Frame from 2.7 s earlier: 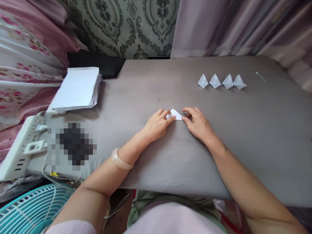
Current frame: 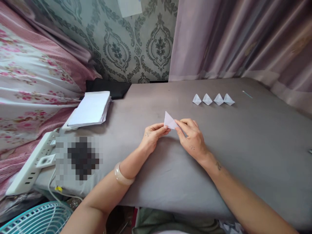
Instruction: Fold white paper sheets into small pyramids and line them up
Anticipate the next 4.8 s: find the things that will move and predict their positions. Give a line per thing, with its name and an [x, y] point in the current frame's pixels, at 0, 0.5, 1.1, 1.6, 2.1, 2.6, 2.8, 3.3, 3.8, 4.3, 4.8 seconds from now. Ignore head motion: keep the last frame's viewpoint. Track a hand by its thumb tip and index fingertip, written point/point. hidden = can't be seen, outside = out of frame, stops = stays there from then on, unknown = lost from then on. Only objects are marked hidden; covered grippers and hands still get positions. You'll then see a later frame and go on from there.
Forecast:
folded white paper: [170, 122] [169, 123] [173, 135] [173, 135] [169, 126] [165, 131] [164, 129] [166, 132] [169, 132] [168, 123] [169, 125]
left hand: [169, 127]/[168, 125] [169, 127]/[168, 125] [171, 129]/[169, 137] [173, 139]/[171, 140] [169, 131]/[167, 124] [167, 127]/[167, 126] [165, 125]/[166, 125] [166, 125]/[166, 125] [167, 128]/[165, 129] [165, 124]/[162, 125] [170, 130]/[163, 134]
right hand: [178, 128]/[174, 121] [173, 129]/[172, 126] [176, 136]/[177, 141] [179, 135]/[180, 142] [172, 131]/[175, 127] [168, 131]/[168, 127] [169, 126]/[167, 127] [168, 129]/[166, 129] [166, 134]/[168, 136] [176, 118]/[170, 123] [174, 119]/[172, 127]

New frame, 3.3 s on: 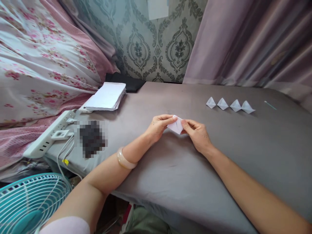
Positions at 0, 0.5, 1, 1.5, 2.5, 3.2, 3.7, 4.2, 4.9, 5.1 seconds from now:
folded white paper: [176, 125] [179, 126] [180, 117] [180, 120] [179, 127] [178, 130] stops
left hand: [178, 118]/[177, 119] [178, 121]/[175, 123] [176, 118]/[172, 119] [181, 125]/[172, 128] [179, 124]/[176, 127] [171, 133]/[175, 130] [174, 127]/[173, 130] [173, 126]/[170, 128] [172, 126]/[170, 127] [172, 125]/[175, 125]
right hand: [180, 122]/[176, 123] [176, 127]/[177, 131] [189, 112]/[182, 118] [187, 113]/[183, 122] [184, 126]/[183, 123] [186, 133]/[180, 132] [183, 130]/[182, 133] [183, 128]/[184, 131] [183, 128]/[185, 131] [183, 128]/[186, 131]

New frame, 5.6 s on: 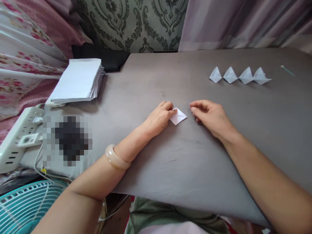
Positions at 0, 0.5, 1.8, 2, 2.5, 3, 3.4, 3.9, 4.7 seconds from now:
folded white paper: [178, 116] [175, 116] [177, 103] [174, 107] [179, 104] [182, 108] [180, 110] stops
left hand: [173, 113]/[178, 114] [169, 112]/[169, 109] [180, 107]/[174, 104] [179, 107]/[175, 108] [183, 111]/[178, 109] [180, 112]/[178, 112] [176, 109]/[175, 110] [174, 116]/[174, 117] [172, 111]/[169, 114]
right hand: [190, 109]/[188, 106] [182, 117]/[174, 111] [184, 107]/[184, 108] [181, 111]/[181, 110] [187, 106]/[187, 108] [190, 103]/[189, 106] [189, 111]/[185, 112] [185, 118]/[182, 118] [184, 111]/[188, 115]

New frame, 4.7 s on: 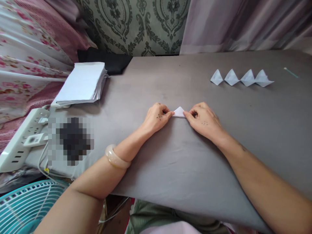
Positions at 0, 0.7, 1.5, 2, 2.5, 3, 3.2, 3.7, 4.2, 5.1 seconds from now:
folded white paper: [179, 113] [179, 113] [180, 113] [177, 114] [177, 112] [178, 113] [179, 113] [177, 113] [180, 115] [184, 121]
left hand: [173, 113]/[170, 116] [173, 112]/[174, 111] [173, 113]/[182, 115] [160, 109]/[165, 107] [167, 118]/[176, 117] [170, 121]/[176, 119] [171, 120]/[176, 118] [172, 117]/[177, 117] [180, 116]/[175, 116] [187, 118]/[183, 120]
right hand: [185, 113]/[189, 117] [184, 114]/[189, 118] [189, 118]/[180, 114] [181, 123]/[177, 115] [179, 123]/[176, 116] [182, 123]/[180, 118] [183, 122]/[181, 119] [178, 119]/[178, 114] [182, 115]/[182, 109] [188, 114]/[186, 113]

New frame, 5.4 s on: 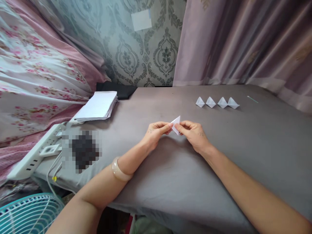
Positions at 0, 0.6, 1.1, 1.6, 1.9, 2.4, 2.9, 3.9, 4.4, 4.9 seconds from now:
folded white paper: [175, 125] [172, 121] [171, 121] [173, 123] [174, 124] [174, 125] [175, 124] [178, 133] [174, 122] [174, 126]
left hand: [174, 125]/[173, 128] [171, 123]/[169, 123] [171, 124]/[170, 124] [172, 125]/[171, 125] [173, 126]/[171, 127] [171, 127]/[170, 129] [176, 127]/[173, 128] [179, 135]/[178, 139] [175, 126]/[171, 121] [175, 127]/[175, 125]
right hand: [174, 124]/[175, 129] [179, 124]/[179, 118] [178, 126]/[173, 121] [175, 126]/[176, 126] [175, 125]/[177, 126] [175, 127]/[176, 128] [176, 125]/[176, 126] [179, 131]/[178, 135] [175, 125]/[177, 120] [173, 128]/[176, 122]

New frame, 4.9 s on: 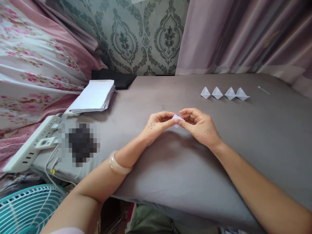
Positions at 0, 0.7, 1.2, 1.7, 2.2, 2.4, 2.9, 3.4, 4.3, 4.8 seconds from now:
folded white paper: [177, 119] [173, 121] [178, 126] [181, 122] [179, 125] stops
left hand: [179, 120]/[179, 118] [175, 115]/[171, 119] [178, 124]/[175, 125] [178, 121]/[176, 125] [175, 127]/[178, 127] [176, 126]/[178, 127] [175, 126]/[177, 128] [176, 125]/[177, 130] [176, 123]/[175, 124] [176, 123]/[174, 124]
right hand: [176, 122]/[180, 114] [176, 116]/[173, 122] [179, 121]/[178, 126] [181, 117]/[182, 124] [178, 120]/[178, 125] [178, 121]/[178, 120] [181, 129]/[176, 128] [182, 130]/[178, 128] [182, 123]/[181, 126] [180, 123]/[182, 127]

